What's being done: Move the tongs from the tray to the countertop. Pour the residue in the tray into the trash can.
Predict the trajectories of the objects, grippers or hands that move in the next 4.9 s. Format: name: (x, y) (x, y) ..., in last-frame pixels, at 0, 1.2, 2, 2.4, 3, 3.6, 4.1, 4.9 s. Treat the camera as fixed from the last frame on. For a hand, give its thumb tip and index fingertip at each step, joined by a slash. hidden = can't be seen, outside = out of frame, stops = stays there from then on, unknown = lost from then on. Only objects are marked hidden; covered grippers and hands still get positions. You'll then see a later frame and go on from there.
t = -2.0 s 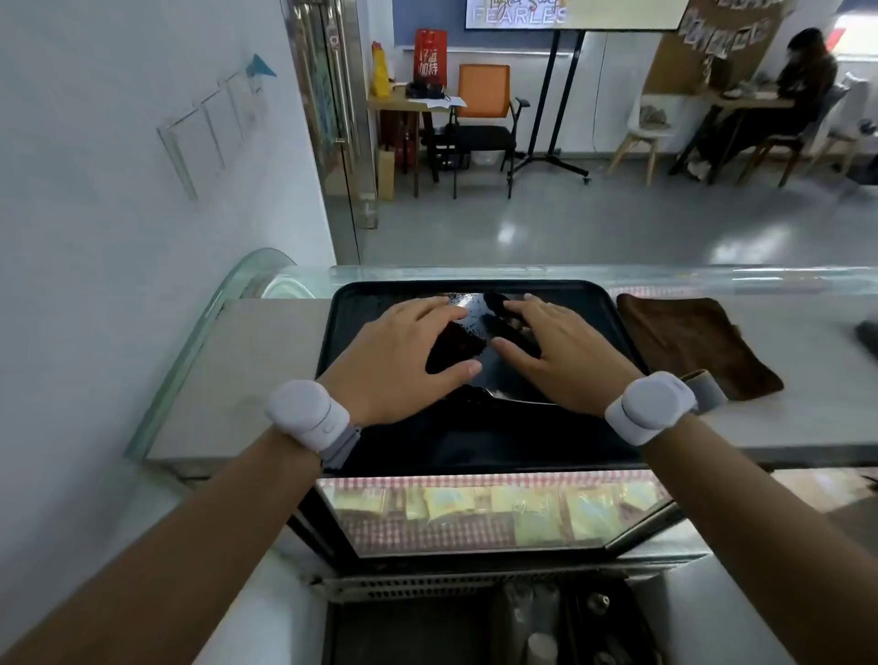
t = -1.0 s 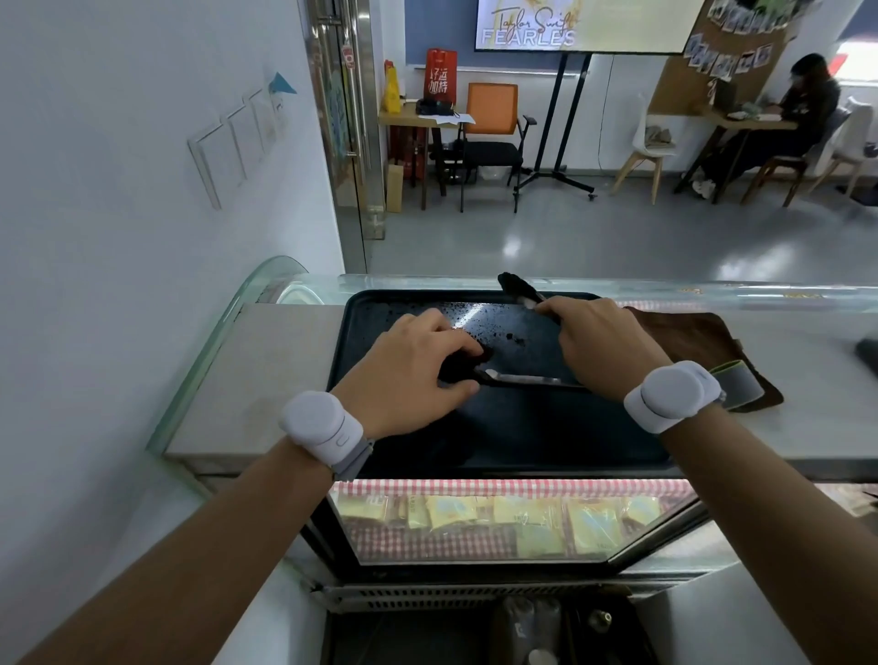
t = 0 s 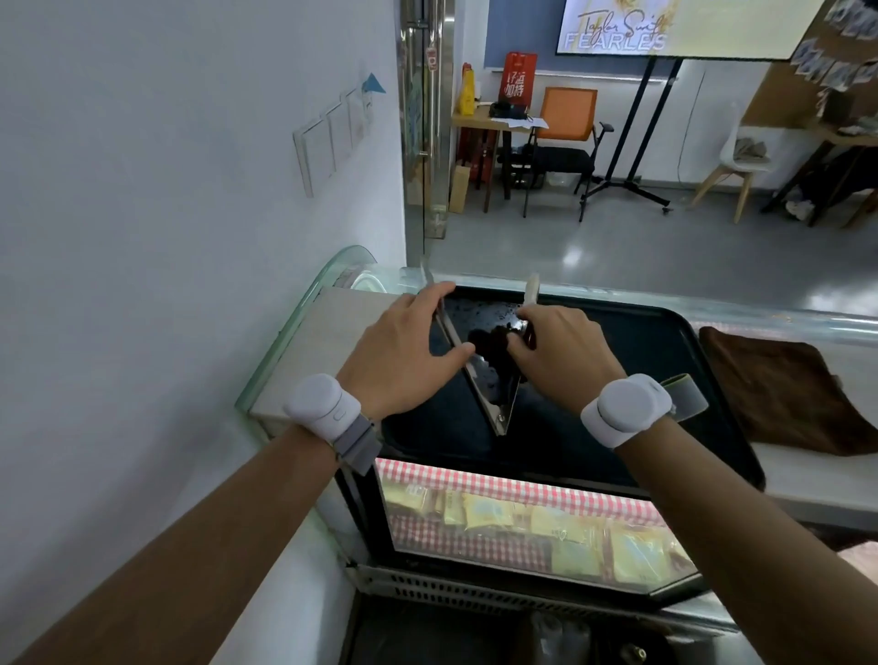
metal tongs: (494, 370) (342, 364) (348, 376) (344, 346) stops
dark plastic tray: (562, 384) (562, 384) (562, 384) (562, 384) (562, 384) (562, 384) (554, 388) (571, 405)
pile of dark brown residue: (491, 346) (491, 346) (491, 346) (491, 346) (491, 346) (491, 346) (491, 346) (519, 357)
left hand: (476, 342)/(453, 278) (307, 334)/(290, 268) (341, 323)/(328, 293) (366, 324)/(350, 286) (471, 355)/(462, 319) (437, 351)/(432, 320) (409, 344)/(423, 319) (390, 348)/(417, 313)
right hand: (510, 326)/(517, 313) (354, 344)/(372, 325) (351, 335)/(372, 315) (372, 330)/(397, 292) (532, 352)/(549, 322) (626, 366)/(652, 345) (682, 378)/(699, 354) (729, 391)/(719, 338)

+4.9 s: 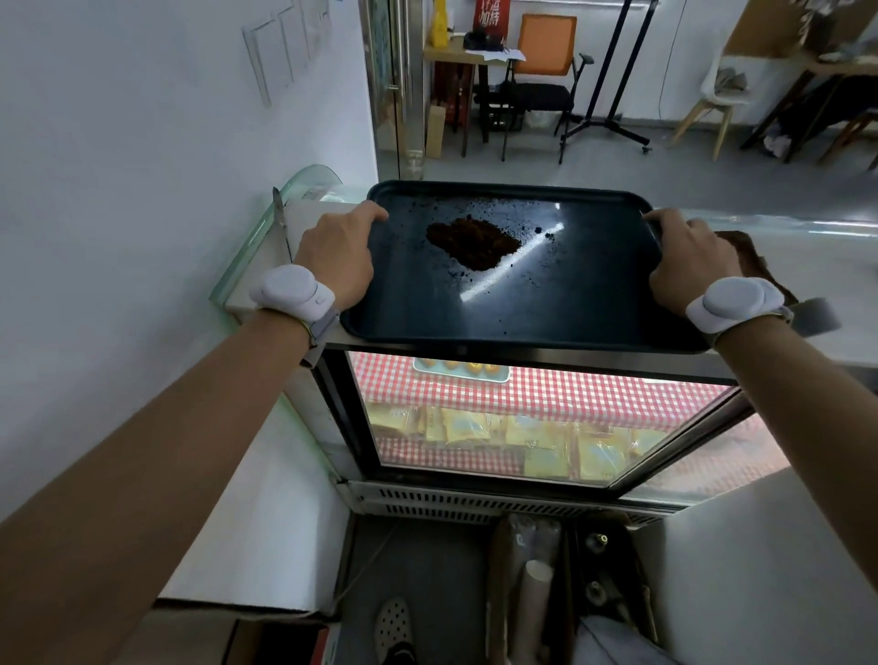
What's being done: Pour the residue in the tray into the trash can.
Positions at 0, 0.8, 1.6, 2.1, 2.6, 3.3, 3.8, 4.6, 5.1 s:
dark plastic tray: (514, 267) (437, 415) outside outside outside outside outside outside outside
pile of dark brown residue: (473, 241) (390, 333) (284, 583) outside outside outside outside outside outside
left hand: (353, 238)/(378, 205) (222, 372)/(246, 313) outside outside outside outside outside outside outside
right hand: (662, 264)/(656, 218) (613, 325)/(608, 273) (574, 526)/(570, 488) (482, 594)/(480, 553) (379, 638)/(377, 584) outside/(321, 625) (316, 642)/(329, 614) (372, 641)/(380, 630) (370, 639)/(379, 634)

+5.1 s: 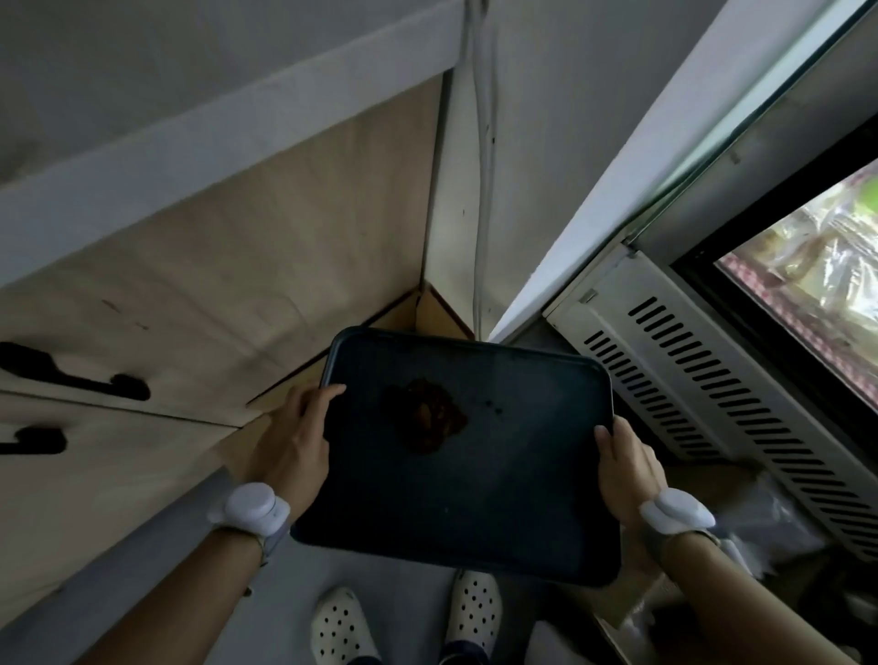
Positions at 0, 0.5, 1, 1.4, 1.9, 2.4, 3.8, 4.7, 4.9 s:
dark plastic tray: (464, 452) (459, 436) (477, 416) (474, 412) (466, 399) (452, 400) (436, 384) (443, 378) (445, 381)
pile of dark brown residue: (424, 415) (422, 397) (439, 378) (421, 372) hidden hidden hidden hidden hidden
left hand: (312, 439)/(342, 389) (317, 432)/(350, 388) (353, 480)/(359, 433) (350, 519)/(352, 469) (368, 488)/(364, 440) (467, 451)/(443, 413) (394, 411)/(410, 424) (442, 423)/(428, 391) (405, 418)/(395, 389)
right hand: (598, 424)/(598, 429) (575, 416)/(577, 434) (576, 403)/(577, 416) (548, 405)/(551, 404) (526, 390)/(529, 382) (497, 396)/(500, 383) (459, 385)/(470, 358) (464, 385)/(475, 349) (467, 386)/(480, 356)

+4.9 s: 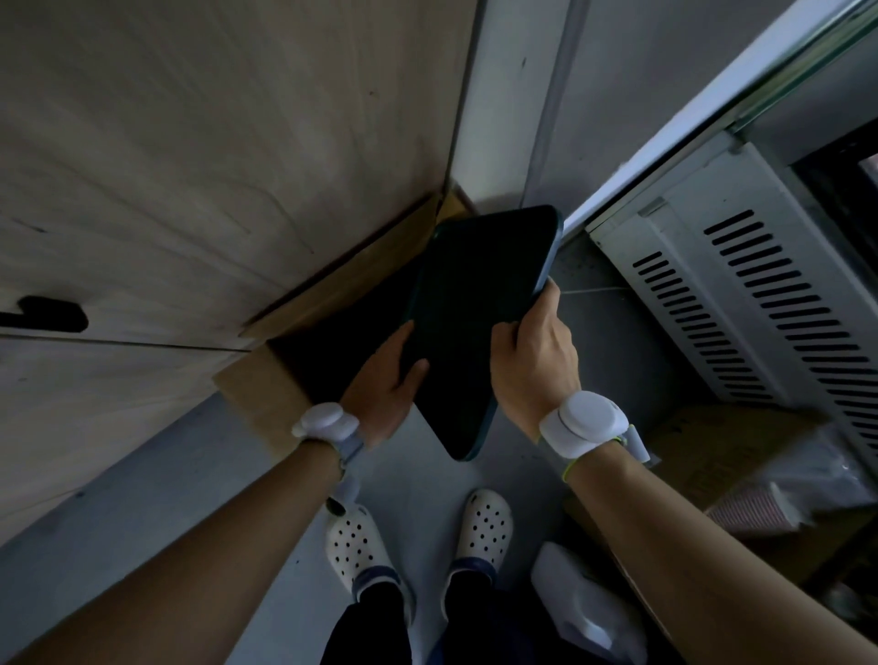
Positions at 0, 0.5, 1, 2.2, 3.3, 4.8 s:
left hand: (427, 355)/(414, 319) (486, 383)/(463, 350) (456, 367)/(443, 340) (442, 324)/(430, 302) (458, 346)/(441, 317) (407, 322)/(375, 300)
right hand: (509, 323)/(526, 285) (506, 323)/(530, 263) (521, 322)/(537, 268) (524, 315)/(539, 267) (527, 321)/(544, 277) (528, 323)/(546, 275)

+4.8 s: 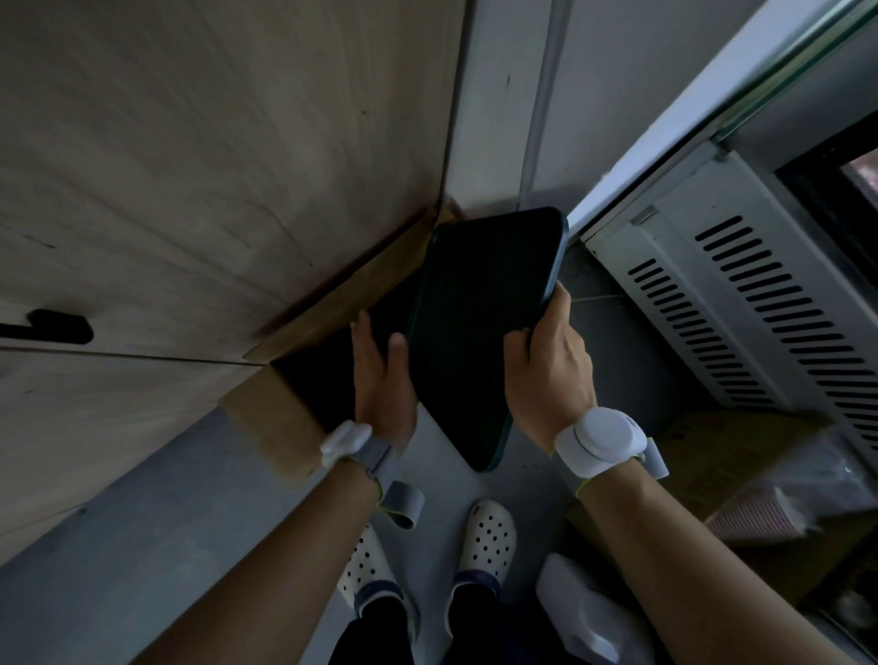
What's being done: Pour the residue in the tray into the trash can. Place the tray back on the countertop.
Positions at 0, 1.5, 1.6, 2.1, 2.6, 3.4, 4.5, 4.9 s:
dark plastic tray: (484, 322) (493, 363) (483, 364) (534, 406) (697, 626) hidden hidden hidden
left hand: (401, 330)/(371, 310) (414, 342)/(404, 303) (407, 341)/(396, 299) (282, 331)/(254, 229) unknown
right hand: (519, 328)/(535, 282) (634, 333)/(623, 345) (661, 333)/(646, 348) outside/(853, 411) unknown

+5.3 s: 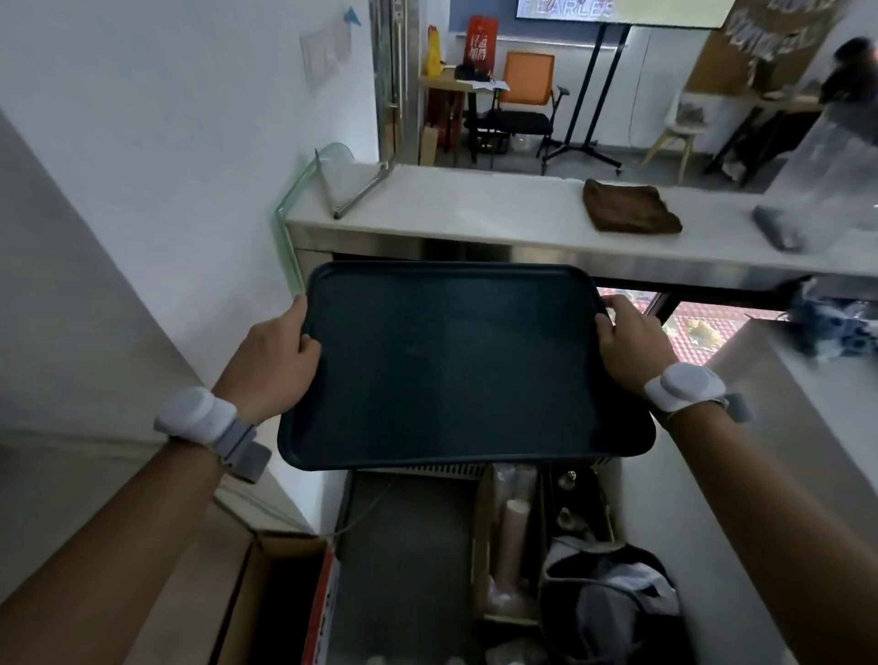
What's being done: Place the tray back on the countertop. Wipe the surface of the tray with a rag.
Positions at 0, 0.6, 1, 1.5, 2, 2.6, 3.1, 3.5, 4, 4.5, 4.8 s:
dark plastic tray: (460, 363) (464, 308) (476, 267) (492, 225) (493, 220) (496, 208) (492, 193) stops
brown rag: (630, 208) (630, 208) (630, 208) (630, 208) (630, 208) (630, 208) (637, 189) (617, 164) (570, 184) (520, 174) (461, 168)
left hand: (307, 330)/(313, 298) (328, 263)/(330, 221) (351, 226)/(357, 211) (383, 192)/(388, 191) (392, 188)/(396, 167) (394, 192)/(403, 177) (397, 185)/(406, 164) (390, 188)/(401, 167) (398, 189)/(406, 170) (397, 188)/(406, 166) (398, 186)/(404, 163)
right hand: (601, 316)/(603, 305) (610, 279)/(615, 274) (607, 241)/(612, 237) (606, 204)/(611, 201) (600, 200)/(606, 203) (609, 188)/(611, 198) (601, 194)/(624, 207) (624, 166)/(627, 175) (536, 184)/(545, 178) (490, 177)/(496, 169) (432, 175)/(436, 165)

